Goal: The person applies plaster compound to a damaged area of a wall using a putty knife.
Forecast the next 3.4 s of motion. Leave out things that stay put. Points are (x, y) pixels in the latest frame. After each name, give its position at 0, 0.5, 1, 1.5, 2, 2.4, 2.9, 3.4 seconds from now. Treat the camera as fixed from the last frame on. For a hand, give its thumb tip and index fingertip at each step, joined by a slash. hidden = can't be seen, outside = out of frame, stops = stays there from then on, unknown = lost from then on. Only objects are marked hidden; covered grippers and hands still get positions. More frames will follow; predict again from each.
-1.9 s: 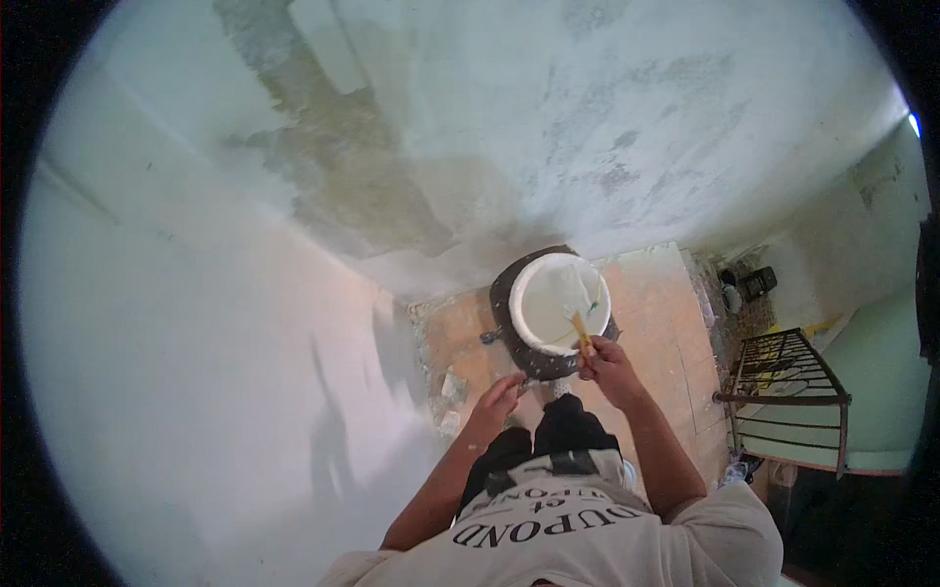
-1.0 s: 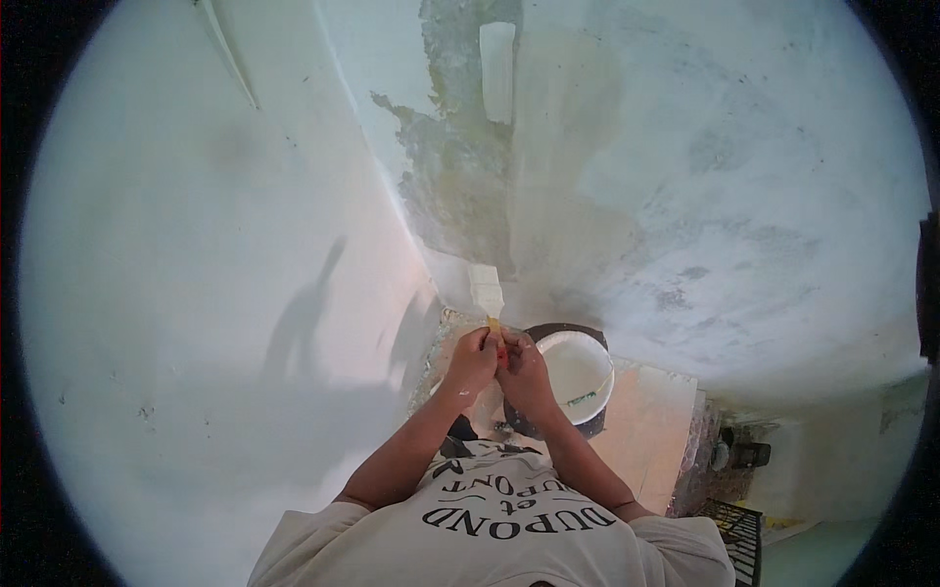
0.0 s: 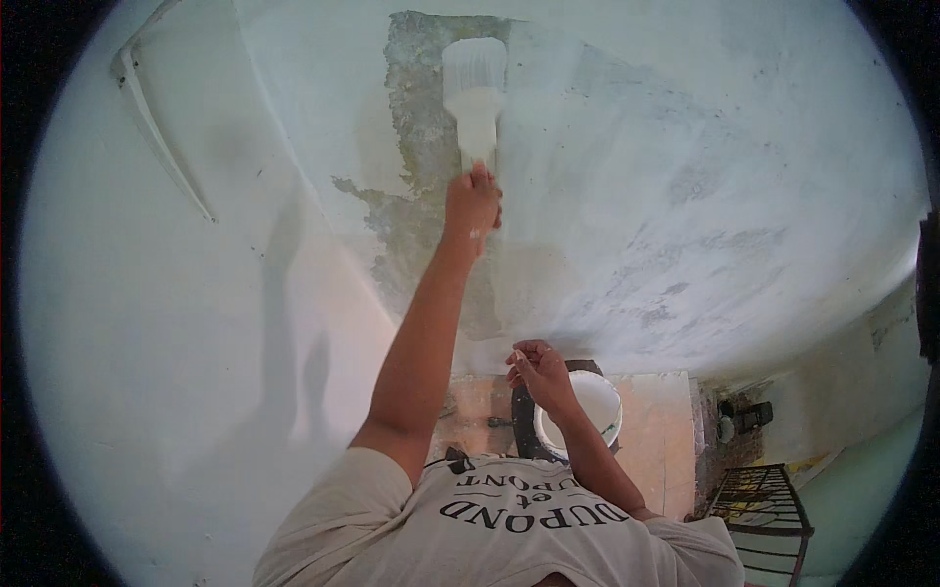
paintbrush with yellow and red handle: (476, 144) (478, 292) (500, 291) (487, 190) (476, 193) (489, 230) (485, 129) (496, 265)
left hand: (483, 163)/(495, 186) (479, 297)/(490, 309) (511, 318)/(502, 319) (451, 309)/(432, 270) (443, 294)/(442, 264) stops
right hand: (517, 354)/(515, 351) (509, 335)/(503, 311) (508, 296)/(488, 307) (491, 203)/(478, 216) (473, 202)/(467, 226) (489, 227)/(487, 249) (485, 139)/(478, 166) (494, 262)/(491, 284)

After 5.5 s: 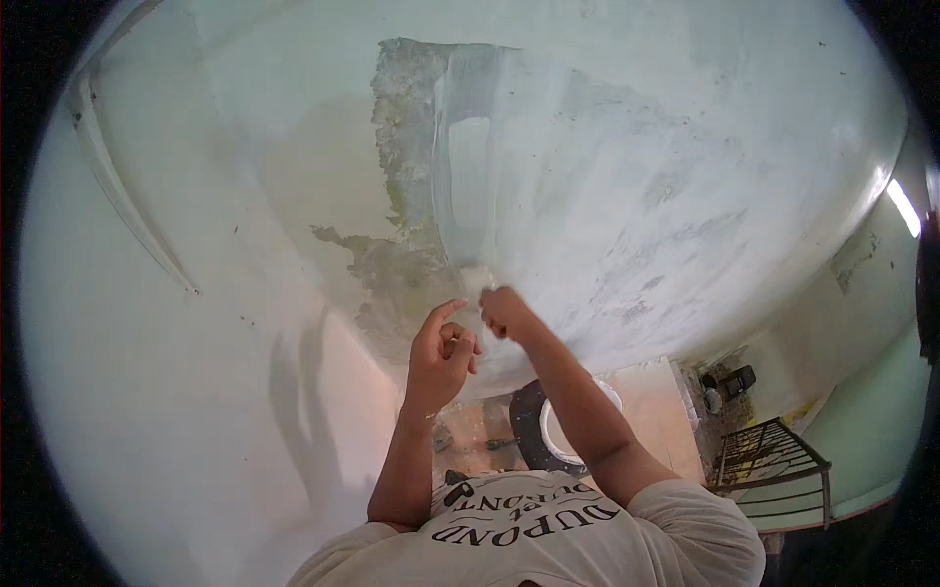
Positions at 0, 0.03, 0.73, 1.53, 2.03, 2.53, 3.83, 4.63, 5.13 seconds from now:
paintbrush with yellow and red handle: (482, 292) (488, 275) (502, 75) (530, 15) (485, 287) (533, 64) (485, 284) (529, 39) (482, 247)
left hand: (471, 332)/(466, 303) (470, 333)/(465, 304) (474, 330)/(470, 300) (468, 330)/(467, 304) (452, 328)/(449, 301) (464, 339)/(455, 313) (467, 354)/(461, 328) (478, 350)/(474, 319) (480, 342)/(477, 310)
right hand: (480, 293)/(485, 311) (482, 280)/(485, 295) (518, 122)/(529, 83) (545, 51)/(542, 34) (498, 306)/(497, 289) (541, 107)/(539, 114) (492, 292)/(488, 305) (537, 50)/(536, 68) (497, 261)/(496, 258)

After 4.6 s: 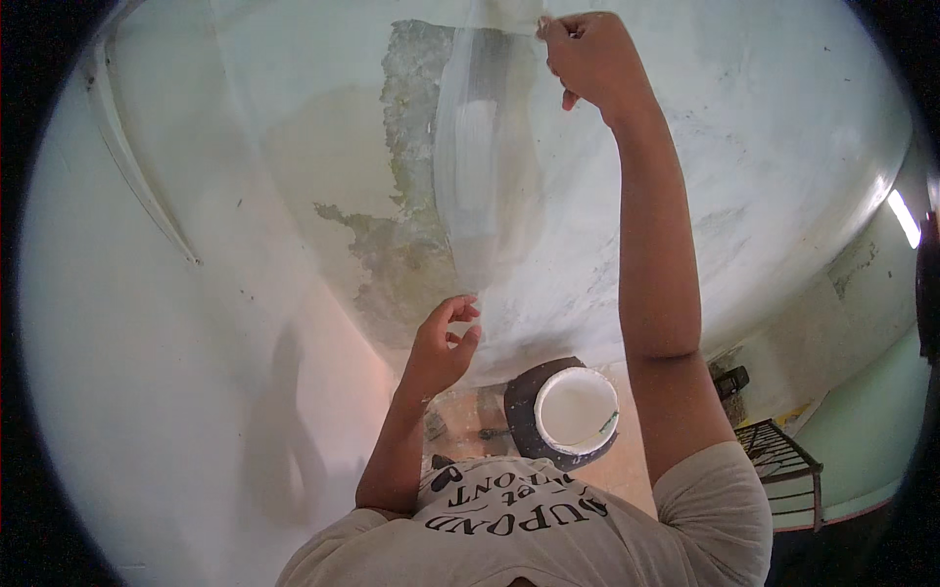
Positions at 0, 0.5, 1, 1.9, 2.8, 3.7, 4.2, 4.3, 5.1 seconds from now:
paintbrush with yellow and red handle: (538, 25) (482, 230) outside (485, 267) (478, 342) (491, 356) (534, 355) (538, 361) (500, 351)
left hand: (476, 331)/(472, 300) (479, 323)/(476, 290) (478, 322)/(474, 291) (454, 331)/(449, 302) (468, 379)/(465, 358) (488, 365)/(485, 345) (529, 382)/(533, 383) (538, 384)/(542, 380) (503, 366)/(509, 370)
right hand: (545, 35)/(543, 53) (496, 244)/(495, 241) (522, 20)/(528, 15) (488, 267)/(482, 279) (475, 344)/(471, 360) (487, 363)/(484, 370) (534, 370)/(516, 372) (541, 379)/(522, 376) (550, 369)/(541, 376)

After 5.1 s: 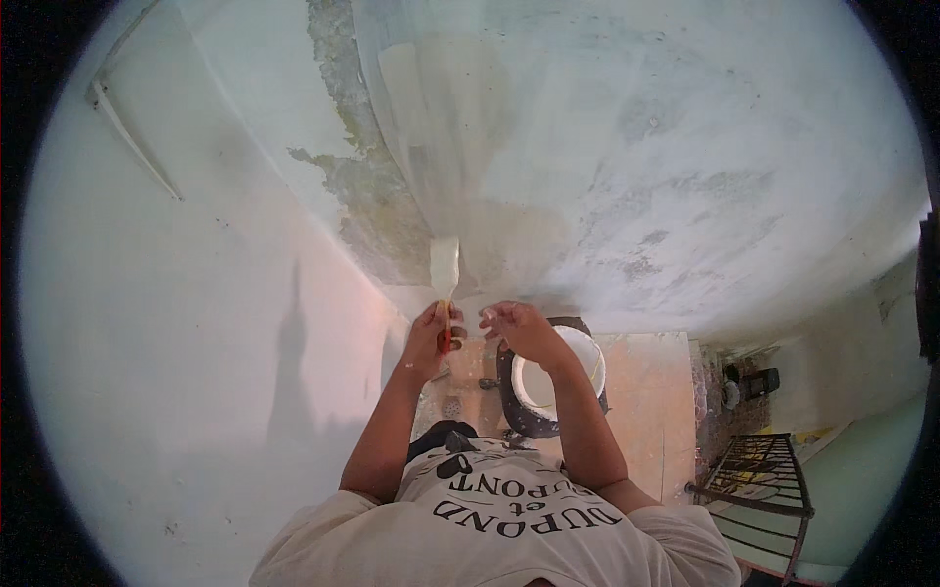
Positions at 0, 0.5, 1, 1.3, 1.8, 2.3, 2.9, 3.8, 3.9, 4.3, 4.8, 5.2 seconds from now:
paintbrush with yellow and red handle: (445, 289) (410, 175) (435, 272) (404, 177) (335, 26) (396, 182) (326, 62) (409, 224) (393, 192) (329, 45) (446, 198) (452, 264)
left hand: (444, 304)/(454, 310) (411, 186)/(425, 201) (435, 267)/(442, 282) (405, 182)/(415, 195) (339, 42)/(361, 55) (395, 191)/(403, 209) (323, 69)/(335, 85) (410, 226)/(416, 240) (396, 192)/(404, 207) (337, 61)/(352, 82) (445, 209)/(447, 223) (453, 270)/(462, 283)
right hand: (490, 315)/(486, 322) (465, 291)/(465, 300) (458, 313)/(459, 321) (453, 309)/(452, 317) (442, 265)/(443, 274) (434, 284)/(437, 293) (435, 287)/(437, 297) (413, 302)/(417, 309) (416, 301)/(420, 308) (429, 295)/(434, 302) (438, 298)/(440, 306) (469, 297)/(469, 309)

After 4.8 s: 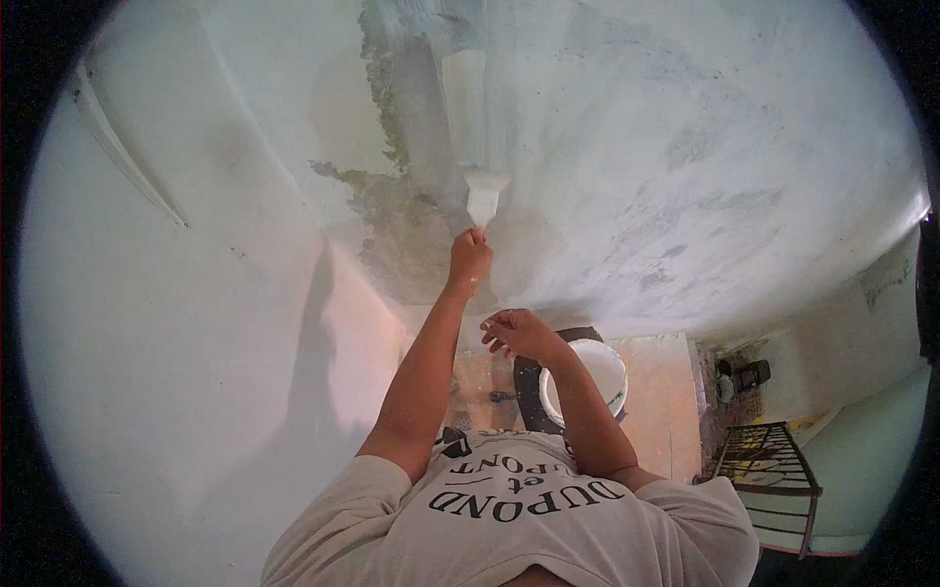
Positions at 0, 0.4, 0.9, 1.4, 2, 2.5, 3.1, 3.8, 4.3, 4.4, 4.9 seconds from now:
paintbrush with yellow and red handle: (480, 217) (487, 286) (500, 256) (472, 42) (495, 274) (445, 40) (464, 271) (399, 61) (454, 253) (452, 202) outside
left hand: (480, 229)/(481, 244) (488, 293)/(499, 306) (486, 294)/(482, 279) (475, 287)/(474, 270) (452, 263)/(452, 243) (419, 241)/(414, 217) (388, 258)/(372, 232) (397, 270)/(378, 246) (372, 291)/(355, 270) (383, 287)/(367, 265) (431, 286)/(420, 254)
right hand: (486, 326)/(484, 332) (510, 320)/(508, 332) (507, 279)/(502, 289) (479, 69)/(472, 85) (493, 281)/(488, 296) (448, 67)/(438, 99) (458, 265)/(455, 283) (387, 88)/(391, 109) (442, 256)/(444, 275) (450, 198)/(452, 223) (494, 9)/(490, 41)

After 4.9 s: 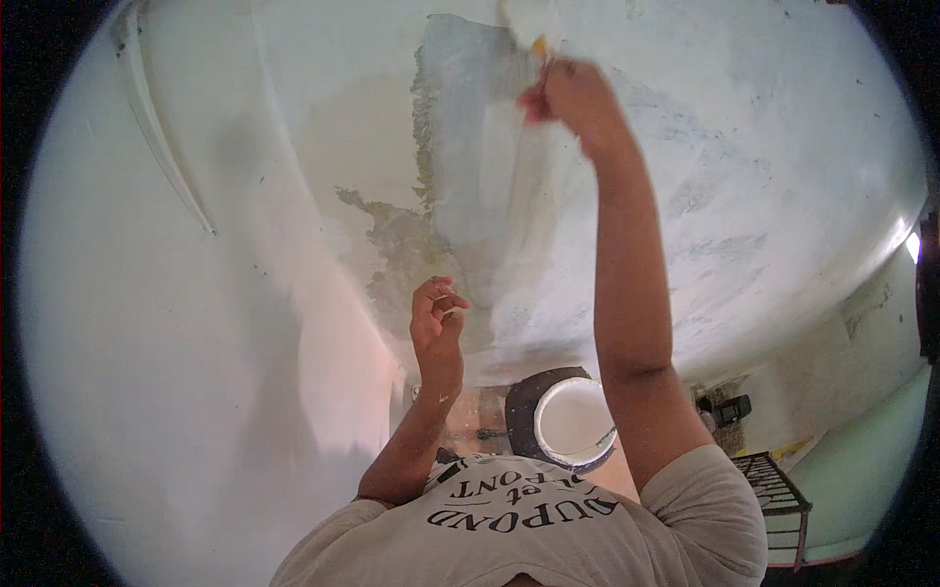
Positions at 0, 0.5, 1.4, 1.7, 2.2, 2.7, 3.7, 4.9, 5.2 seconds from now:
paintbrush with yellow and red handle: (539, 44) (507, 330) (521, 297) (510, 330) (539, 191) (512, 335) (519, 303) (538, 198) (542, 214)
left hand: (459, 321)/(451, 290) (489, 311)/(491, 286) (471, 333)/(476, 316) (480, 340)/(487, 327) (473, 340)/(480, 327) (477, 357)/(482, 347) (500, 339)/(508, 329) (515, 327)/(524, 315) (513, 326)/(523, 314)
right hand: (544, 66)/(535, 95) (502, 324)/(501, 339) (519, 298)/(517, 305) (511, 328)/(507, 345) (544, 204)/(533, 231) (506, 338)/(506, 352) (518, 304)/(513, 325) (547, 230)/(547, 228) (555, 227)/(554, 224)

